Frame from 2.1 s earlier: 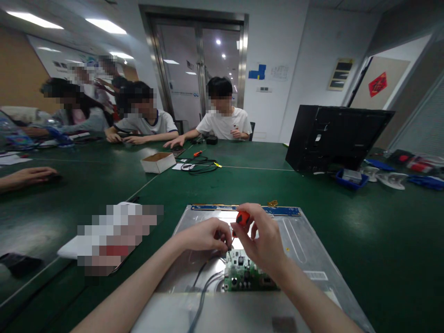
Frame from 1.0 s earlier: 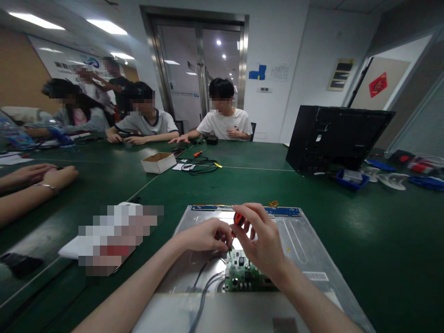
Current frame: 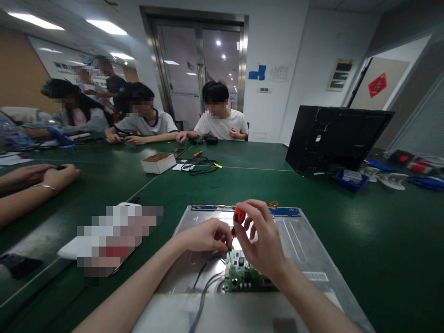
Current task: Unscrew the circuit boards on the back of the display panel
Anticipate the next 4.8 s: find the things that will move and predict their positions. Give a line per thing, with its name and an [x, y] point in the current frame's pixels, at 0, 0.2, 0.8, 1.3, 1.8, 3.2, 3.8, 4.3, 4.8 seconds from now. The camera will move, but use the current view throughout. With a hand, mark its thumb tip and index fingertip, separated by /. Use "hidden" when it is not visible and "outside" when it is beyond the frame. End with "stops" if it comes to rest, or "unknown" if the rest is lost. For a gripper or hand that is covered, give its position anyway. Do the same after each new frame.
right hand: [240, 226]/[235, 208] [239, 226]/[236, 207] [240, 223]/[234, 208] [237, 226]/[240, 211] [240, 225]/[236, 209] [242, 222]/[239, 211] [241, 222]/[244, 210] [241, 222]/[243, 208] [239, 222]/[244, 211]

